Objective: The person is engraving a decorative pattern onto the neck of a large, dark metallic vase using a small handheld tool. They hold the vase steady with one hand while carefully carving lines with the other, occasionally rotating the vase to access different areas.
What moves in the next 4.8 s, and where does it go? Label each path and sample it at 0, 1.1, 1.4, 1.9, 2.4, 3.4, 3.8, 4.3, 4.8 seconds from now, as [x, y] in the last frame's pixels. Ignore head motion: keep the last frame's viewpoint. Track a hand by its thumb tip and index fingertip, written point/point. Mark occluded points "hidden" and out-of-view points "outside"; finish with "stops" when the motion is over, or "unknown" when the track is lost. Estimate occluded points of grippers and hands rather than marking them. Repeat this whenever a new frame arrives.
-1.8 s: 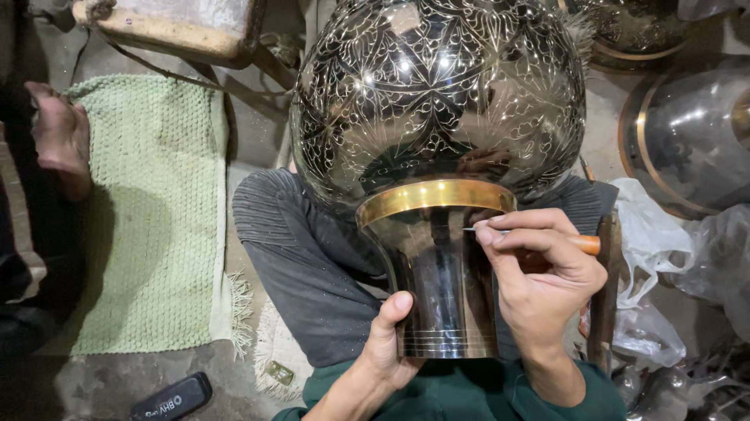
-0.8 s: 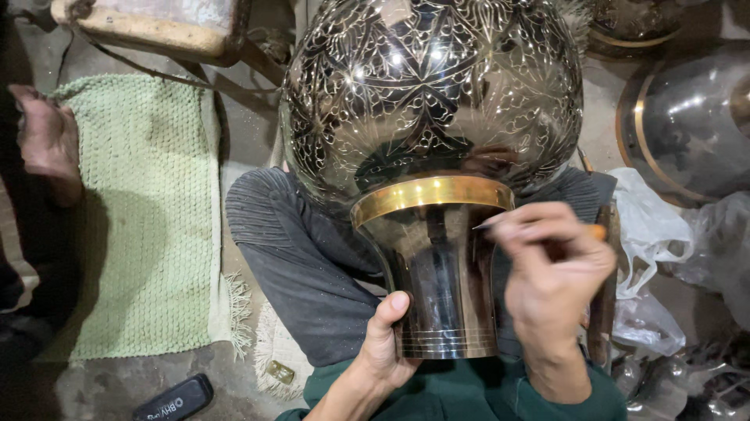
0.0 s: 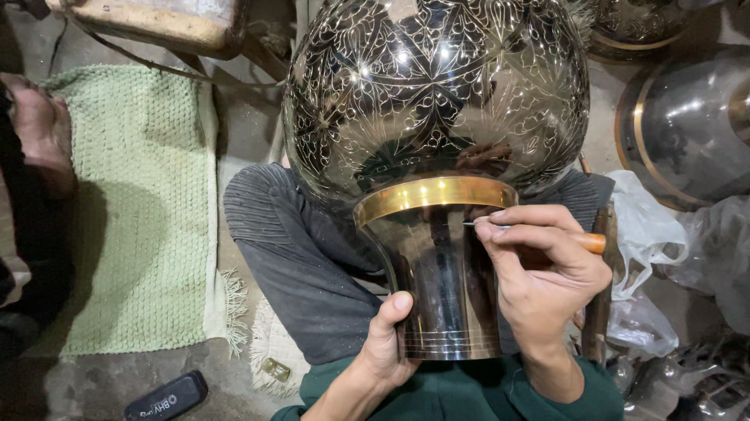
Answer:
orange-handled engraving tool: [539, 234] [537, 236] [536, 238] [536, 242] [535, 247] [531, 266] [531, 279] [533, 296] [534, 305]
right hand: [480, 224]/[492, 234] [478, 227]/[491, 235] [477, 233]/[489, 240] [477, 238]/[490, 244] [480, 244]/[490, 252] [482, 269]/[493, 276] [482, 282]/[494, 291] [486, 299]/[498, 311] [488, 310]/[500, 321]

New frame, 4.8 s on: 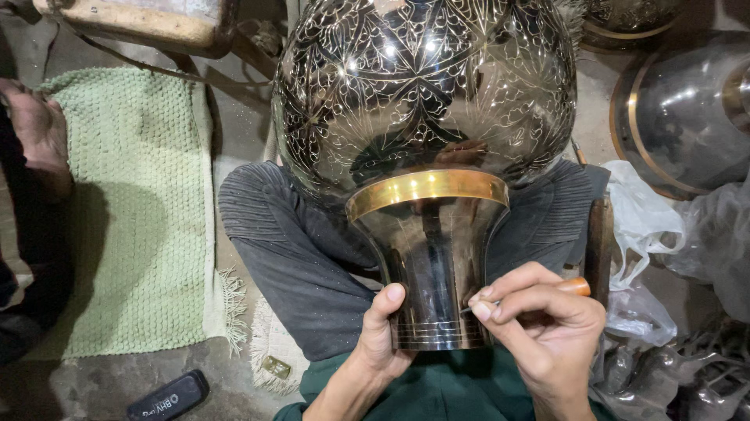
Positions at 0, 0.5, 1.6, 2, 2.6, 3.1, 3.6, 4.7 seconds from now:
large dark engraved metal vase: [427, 143] [424, 142] [418, 147] [420, 136] [420, 123] [410, 128] [417, 128] [440, 130]
orange-handled engraving tool: [527, 298] [527, 304] [581, 136] [596, 87] [603, 73] [610, 57] hidden [559, 251]
left hand: [398, 286]/[437, 284] [395, 285]/[433, 283] [258, 116]/[288, 97] [276, 140]/[289, 133] [253, 76]/[276, 43] [266, 137]/[292, 114] [251, 80]/[267, 49] [282, 164]/[292, 130]
right hand: [482, 304]/[494, 315] [481, 311]/[494, 320] [562, 102]/[549, 113] [571, 71]/[561, 78] [561, 105]/[531, 102] [568, 47]/[578, 26] [559, 103]/[527, 93] [501, 241]/[531, 214]

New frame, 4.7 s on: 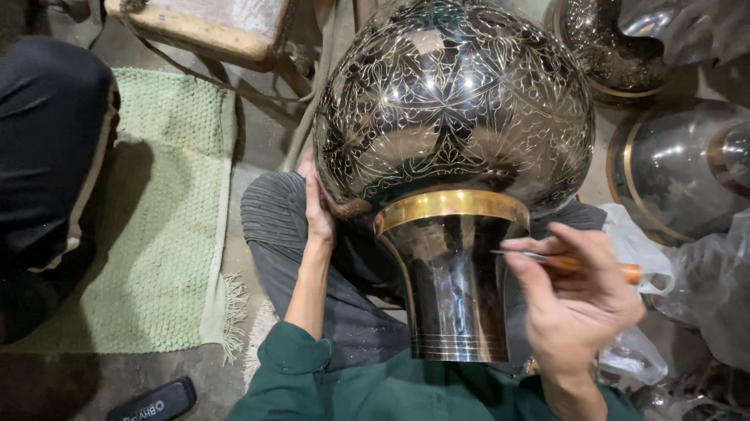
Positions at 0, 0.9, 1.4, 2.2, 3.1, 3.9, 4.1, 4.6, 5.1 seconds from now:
orange-handled engraving tool: [566, 262] [540, 250] [538, 248] [536, 252] [532, 259] [529, 278] [529, 287] [533, 306] [534, 319]
left hand: [307, 175]/[317, 147] [309, 180]/[319, 152] [309, 180]/[319, 151] [307, 180]/[324, 153] [304, 179]/[319, 154] [301, 180]/[319, 159] [300, 181]/[316, 158] [302, 183]/[324, 163] [301, 182]/[323, 163]
right hand: [514, 252]/[543, 229] [488, 238]/[495, 245] [484, 235]/[494, 241] [482, 240]/[492, 247] [480, 255]/[491, 259] [481, 279]/[491, 287] [482, 287]/[492, 295] [486, 308]/[497, 318] [486, 324]/[499, 333]

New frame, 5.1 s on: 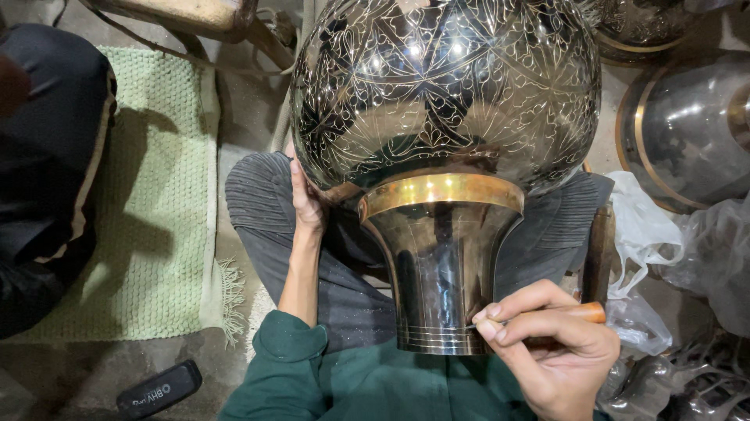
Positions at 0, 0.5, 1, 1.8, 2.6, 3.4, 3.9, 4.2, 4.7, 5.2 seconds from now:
large dark engraved metal vase: [445, 139] [446, 138] [453, 130] [446, 128] [448, 121] [448, 121] [448, 121] [448, 121] [456, 128] [460, 131]
orange-handled engraving tool: [538, 318] [652, 247] [640, 179] [625, 94] hidden hidden hidden hidden hidden hidden
black metal divider compass: hidden hidden hidden hidden hidden hidden hidden hidden [704, 280] [580, 258]
left hand: [291, 163]/[315, 141] [284, 151]/[301, 119] [295, 39]/[314, 14] [283, 135]/[301, 118] [268, 176]/[271, 160] [334, 212]/[336, 200] [344, 221]/[344, 213] [357, 228]/[356, 217] [461, 283]/[460, 243] [473, 288]/[496, 240]
right hand: [485, 322]/[499, 333] [630, 239]/[631, 223] [570, 129]/[557, 115] [604, 85]/[591, 73] [573, 238]/[574, 222] [544, 269]/[553, 260] [558, 279]/[558, 275] [552, 277]/[562, 266] [663, 286]/[669, 277] [565, 281]/[578, 216]

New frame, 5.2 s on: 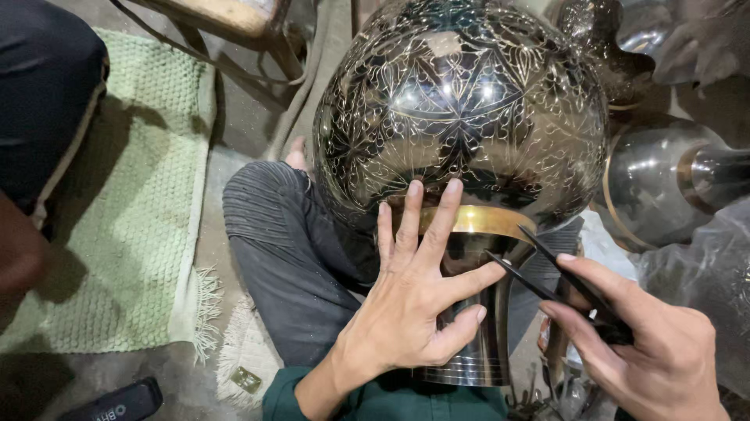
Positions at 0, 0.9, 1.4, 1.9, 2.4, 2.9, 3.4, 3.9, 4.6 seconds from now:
large dark engraved metal vase: [461, 167] [461, 171] [465, 170] [459, 170] [459, 171] [460, 173] [459, 175] [451, 177] [436, 186]
black metal divider compass: [568, 292] [570, 303] [570, 309] [566, 304] [566, 296] [566, 300] [564, 300] [521, 285] [483, 274]
left hand: [477, 316]/[501, 273] [479, 317]/[503, 269] [480, 321]/[499, 282] [479, 320]/[471, 281] [477, 314]/[497, 278] [478, 315]/[498, 279] [479, 314]/[496, 277] [391, 294]/[392, 275] [402, 298]/[409, 241]
right hand: [553, 312]/[569, 256] [555, 309]/[577, 258] [573, 323]/[577, 267] [590, 311]/[571, 290] [583, 296]/[580, 260] [558, 323]/[566, 257] [563, 332]/[568, 266] [585, 342]/[505, 259] [519, 317]/[513, 289]

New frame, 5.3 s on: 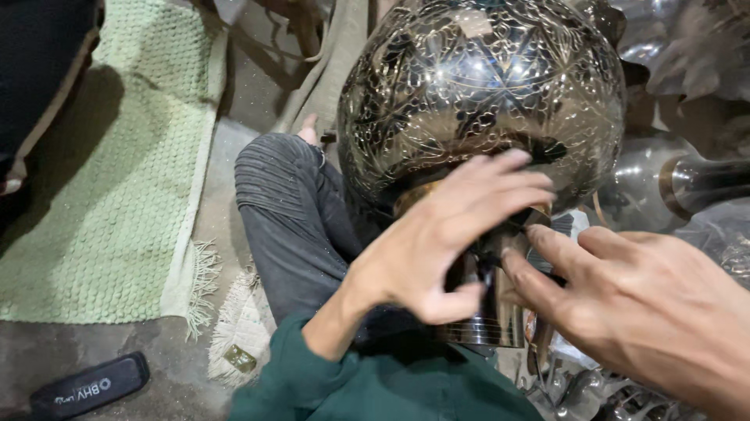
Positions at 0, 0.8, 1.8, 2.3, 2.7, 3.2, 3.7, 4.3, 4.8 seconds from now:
black metal divider compass: [539, 260] [564, 273] [528, 253] [508, 255] [531, 249] [539, 247] [554, 252] [553, 252] [521, 252]
left hand: [471, 294]/[530, 198] [457, 291]/[506, 220] [442, 282]/[479, 276] [445, 295]/[477, 279] [424, 277]/[405, 251] [548, 257]/[577, 196] [571, 258]/[556, 219] [559, 249]/[561, 206] [422, 280]/[400, 251]
right hand: [564, 307]/[522, 245] [591, 319]/[546, 271] [532, 301]/[515, 230] [519, 307]/[502, 233] [525, 265]/[538, 244] [536, 264]/[554, 245] [583, 279]/[580, 244] [585, 281]/[579, 245] [563, 301]/[533, 243]

